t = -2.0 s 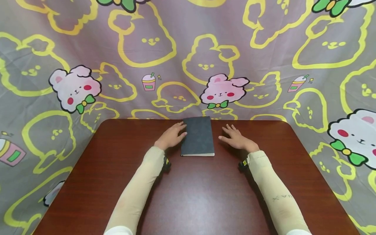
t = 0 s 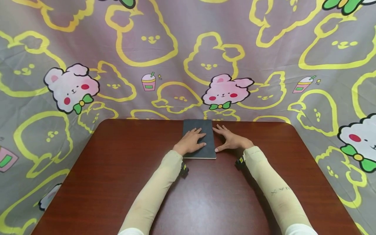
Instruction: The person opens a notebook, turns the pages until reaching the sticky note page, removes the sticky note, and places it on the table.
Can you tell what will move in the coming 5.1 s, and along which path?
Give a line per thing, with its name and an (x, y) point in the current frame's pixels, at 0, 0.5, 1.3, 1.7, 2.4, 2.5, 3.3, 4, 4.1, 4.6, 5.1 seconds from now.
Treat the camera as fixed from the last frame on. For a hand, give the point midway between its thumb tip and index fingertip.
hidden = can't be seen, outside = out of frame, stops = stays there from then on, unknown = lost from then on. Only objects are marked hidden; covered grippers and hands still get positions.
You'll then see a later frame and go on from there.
dark blue notebook: (199, 139) (199, 139) (198, 137) (197, 137) (196, 138) (194, 138) (184, 138) stops
left hand: (206, 139) (207, 138) (210, 129) (207, 125) (197, 121) (195, 121) (157, 127) (172, 138) (176, 139) (181, 139) (181, 139)

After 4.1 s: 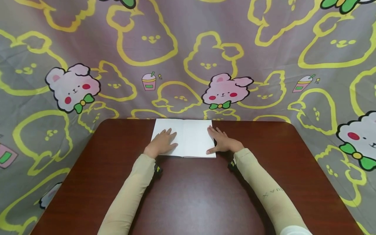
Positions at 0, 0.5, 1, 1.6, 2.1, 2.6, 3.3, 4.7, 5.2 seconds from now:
left hand: (176, 138) (181, 138) (181, 139) (182, 142) (186, 147) (191, 155) (189, 155) (182, 153) (181, 152)

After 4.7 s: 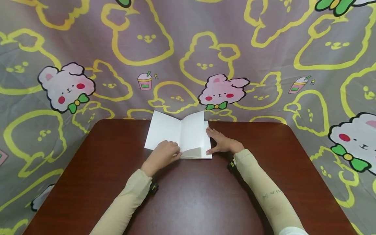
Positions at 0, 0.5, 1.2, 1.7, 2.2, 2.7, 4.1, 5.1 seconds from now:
left hand: (178, 154) (177, 153) (173, 143) (167, 138) (156, 142) (149, 150) (148, 154) (176, 137)

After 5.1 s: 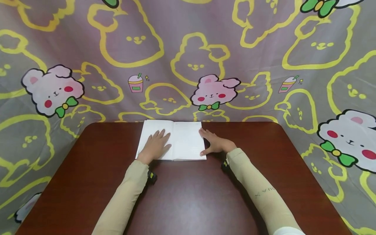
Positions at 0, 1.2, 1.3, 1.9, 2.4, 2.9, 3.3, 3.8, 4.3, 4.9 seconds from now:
left hand: (169, 139) (169, 143) (170, 144) (179, 157) (178, 158) (178, 156) (177, 157) (178, 157) (175, 156) (173, 154)

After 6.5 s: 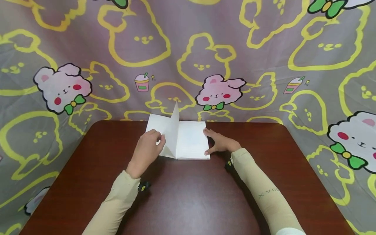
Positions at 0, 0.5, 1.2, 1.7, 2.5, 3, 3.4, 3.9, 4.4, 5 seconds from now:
left hand: (161, 140) (152, 144) (142, 153) (142, 158) (143, 156) (161, 149) (174, 140) (173, 138) (173, 139) (171, 141)

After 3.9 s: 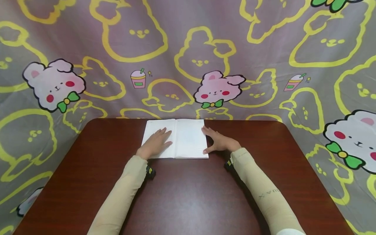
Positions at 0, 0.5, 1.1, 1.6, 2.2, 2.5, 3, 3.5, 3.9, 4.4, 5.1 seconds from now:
left hand: (170, 137) (170, 137) (169, 140) (168, 142) (176, 146) (179, 152) (180, 156) (177, 154) (173, 154) (172, 152) (166, 142)

